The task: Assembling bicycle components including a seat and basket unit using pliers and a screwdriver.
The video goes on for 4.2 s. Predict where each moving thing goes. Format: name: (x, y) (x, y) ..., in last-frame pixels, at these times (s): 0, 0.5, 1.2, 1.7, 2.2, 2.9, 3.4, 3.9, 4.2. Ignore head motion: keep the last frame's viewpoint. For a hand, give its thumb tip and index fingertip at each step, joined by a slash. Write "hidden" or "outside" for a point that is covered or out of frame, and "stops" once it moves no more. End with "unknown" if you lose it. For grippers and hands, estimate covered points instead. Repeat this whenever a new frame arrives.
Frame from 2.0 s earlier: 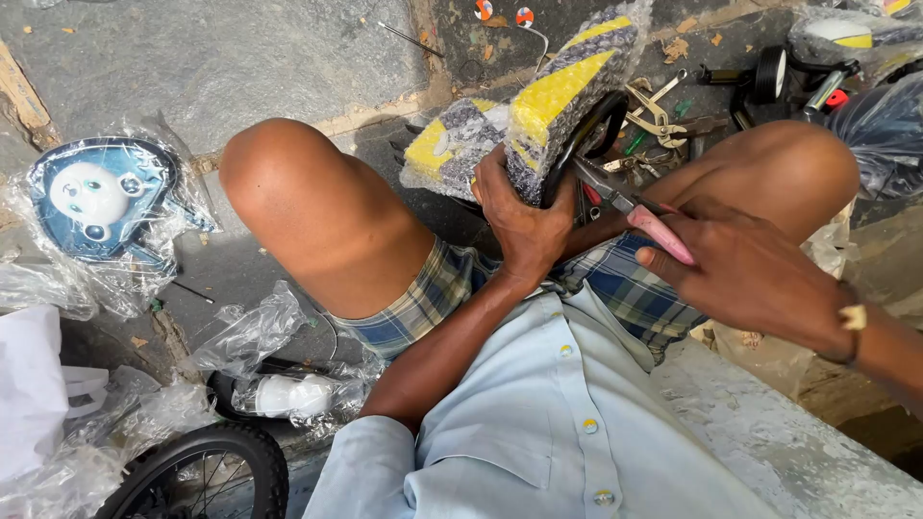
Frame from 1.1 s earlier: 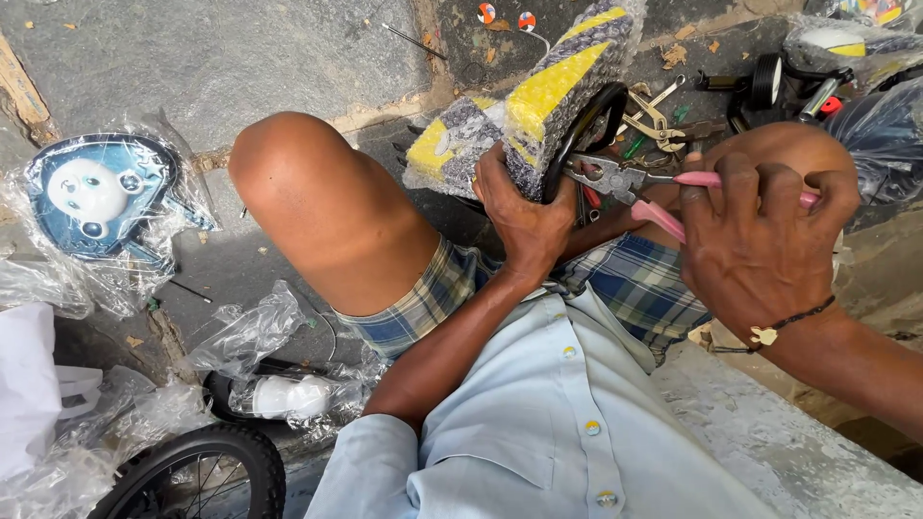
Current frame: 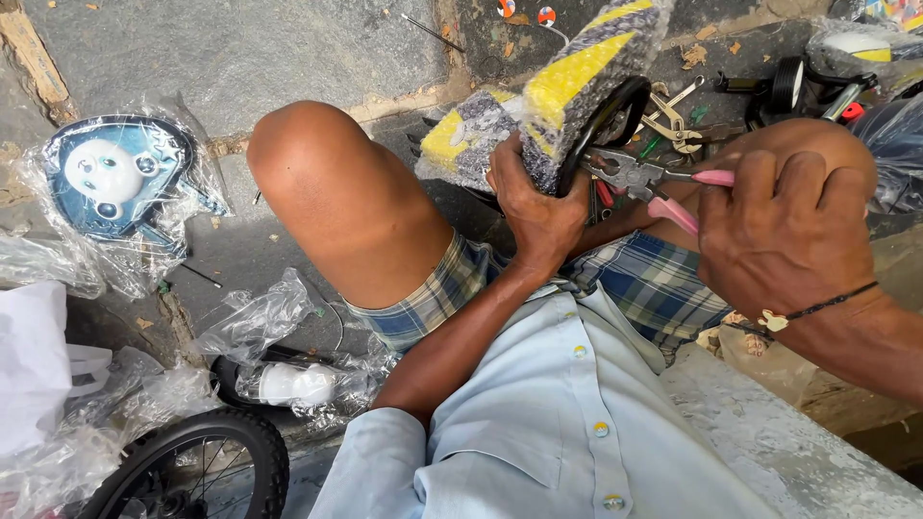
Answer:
pink-handled pliers: (663, 185) (662, 219) (651, 167) (614, 263) (642, 204) (625, 257) (685, 177) (686, 201) (670, 171)
bubble-wrapped yellow and black seat with metal carrier frame: (560, 101) (550, 110) (539, 99) (541, 131) (530, 121) (551, 125) (535, 121) stops
left hand: (580, 165)/(523, 131) (581, 171)/(520, 151) (570, 150)/(506, 119) (556, 195)/(513, 151) (559, 174)/(503, 149) (554, 197)/(523, 160) (560, 183)/(505, 151) (565, 182)/(508, 158) (561, 183)/(506, 163)
right hand: (724, 221)/(742, 184) (665, 273)/(659, 230) (699, 208)/(730, 172) (628, 314)/(598, 319) (665, 254)/(653, 204) (636, 319)/(626, 303) (705, 229)/(698, 181) (681, 276)/(674, 219) (686, 200)/(691, 169)

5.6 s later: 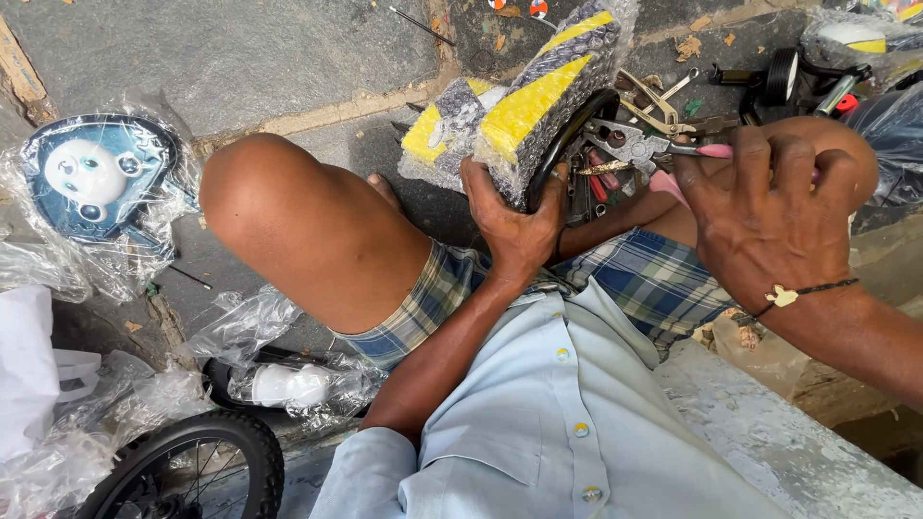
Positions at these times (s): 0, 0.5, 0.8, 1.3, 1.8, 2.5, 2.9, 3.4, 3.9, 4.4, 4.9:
pink-handled pliers: (669, 159) (670, 168) (669, 162) (675, 170) (663, 146) (650, 244) (668, 170) (644, 248) (671, 205) (669, 179) (671, 195)
bubble-wrapped yellow and black seat with metal carrier frame: (525, 111) (527, 112) (528, 111) (531, 115) (516, 110) (540, 152) (525, 121) (546, 154) (542, 134) (528, 122) (544, 131)
left hand: (558, 172)/(506, 159) (557, 174)/(507, 162) (558, 174)/(507, 161) (564, 177)/(502, 154) (550, 167)/(497, 153) (564, 200)/(519, 171) (553, 180)/(502, 175) (561, 208)/(524, 169) (562, 190)/(515, 161) (561, 175)/(506, 146) (565, 187)/(519, 147)
right hand: (721, 188)/(692, 153) (674, 234)/(672, 185) (708, 189)/(694, 152) (676, 232)/(682, 210) (721, 194)/(708, 159) (653, 263)/(645, 275) (696, 215)/(692, 179) (650, 311)/(632, 307) (670, 261)/(674, 210) (681, 206)/(702, 193) (699, 256)/(706, 216)

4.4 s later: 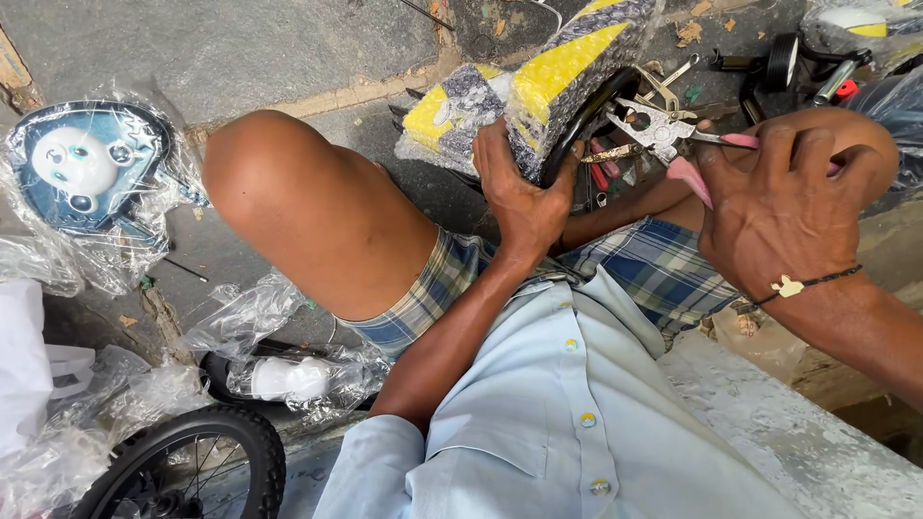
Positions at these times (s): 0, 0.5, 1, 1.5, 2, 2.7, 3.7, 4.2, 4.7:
pink-handled pliers: (688, 150) (688, 167) (689, 150) (677, 182) (619, 275) (628, 153) (638, 65) stops
bubble-wrapped yellow and black seat with metal carrier frame: (539, 89) (555, 100) (543, 97) (546, 109) (517, 158) (452, 211) outside outside outside
left hand: (574, 147)/(516, 117) (578, 160)/(529, 117) (575, 157)/(520, 121) (572, 169)/(522, 131) (529, 222)/(491, 182) (407, 249)/(377, 218) outside (359, 13)/(367, 74) (357, 46)/(369, 101)
right hand: (702, 179)/(725, 164) (718, 231)/(727, 189) (726, 194)/(734, 161) (704, 233)/(714, 212) (690, 326)/(668, 357) (611, 138)/(624, 111) outside (385, 16)/(379, 26) outside/(439, 60)

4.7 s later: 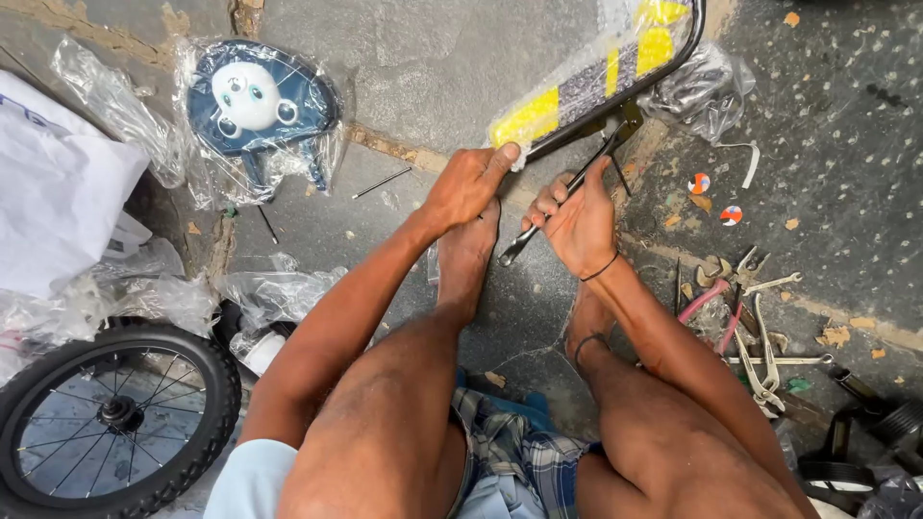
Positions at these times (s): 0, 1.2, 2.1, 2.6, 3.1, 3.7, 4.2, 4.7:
bubble-wrapped yellow and black seat with metal carrier frame: (606, 84) (489, 114) stops
blue backrest with white panda face: (260, 98) (260, 98) (477, 104) (611, 293) (553, 280) (542, 258) (530, 273) (545, 270)
clear plastic bag: (261, 121) (261, 121) (443, 140) (589, 293) (531, 271) (567, 246) (547, 248) (571, 270)
left hand: (512, 146)/(491, 180) (245, 137)/(238, 149) (371, 152)/(381, 145) (538, 349)/(535, 321) (520, 325)/(493, 265) (542, 306)/(527, 257) (529, 303)/(532, 298) (497, 331)/(504, 328)
right hand: (611, 156)/(564, 195) (602, 253)/(590, 255) unknown

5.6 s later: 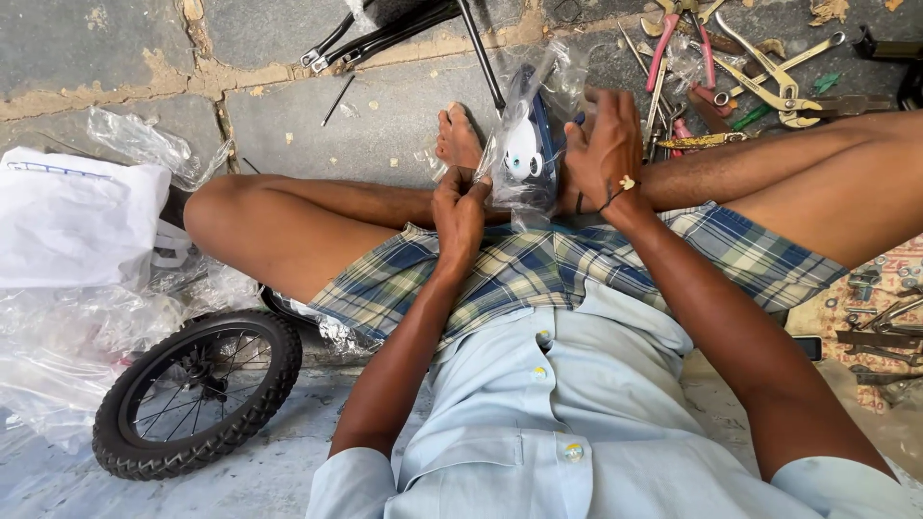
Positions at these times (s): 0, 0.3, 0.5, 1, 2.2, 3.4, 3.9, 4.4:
blue backrest with white panda face: (525, 147) (528, 153) (532, 147) (590, 153) (836, 2) (767, 14) (714, 31) (607, 79)
clear plastic bag: (522, 133) (525, 145) (537, 154) (594, 131) (705, 35) (520, 66) hidden hidden
left hand: (485, 179)/(487, 184) (502, 196)/(498, 198) (457, 101)/(428, 73) (482, 54)/(481, 89) (530, 8)/(536, 15) outside outside (529, 41)/outside
right hand: (570, 123)/(590, 92) (550, 137)/(554, 129) (550, 147)/(552, 138) (731, 123)/(718, 131) outside outside outside unknown

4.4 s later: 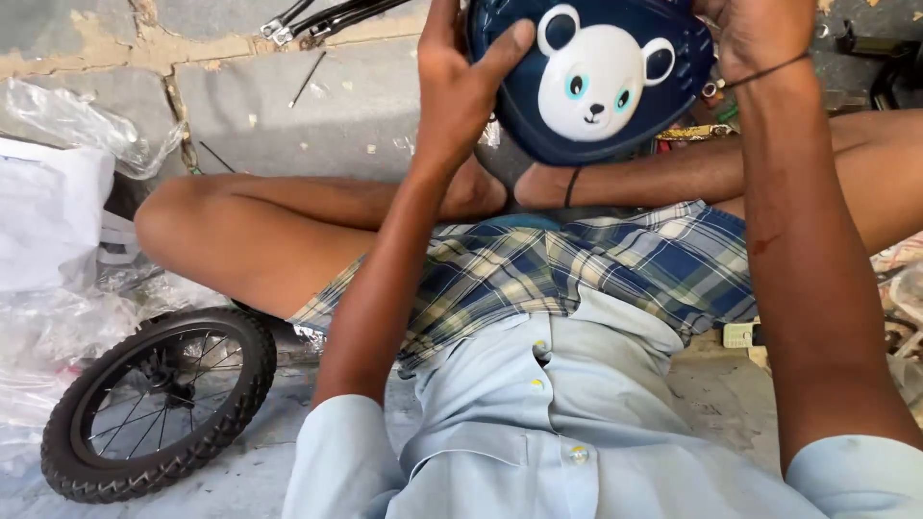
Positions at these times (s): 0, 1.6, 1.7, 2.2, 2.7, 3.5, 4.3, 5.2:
bubble-wrapped yellow and black seat with metal carrier frame: (346, 12) (346, 12) outside outside outside outside outside outside
blue backrest with white panda face: (591, 72) outside outside outside outside outside outside outside
left hand: (507, 29)/outside outside outside outside outside outside outside outside

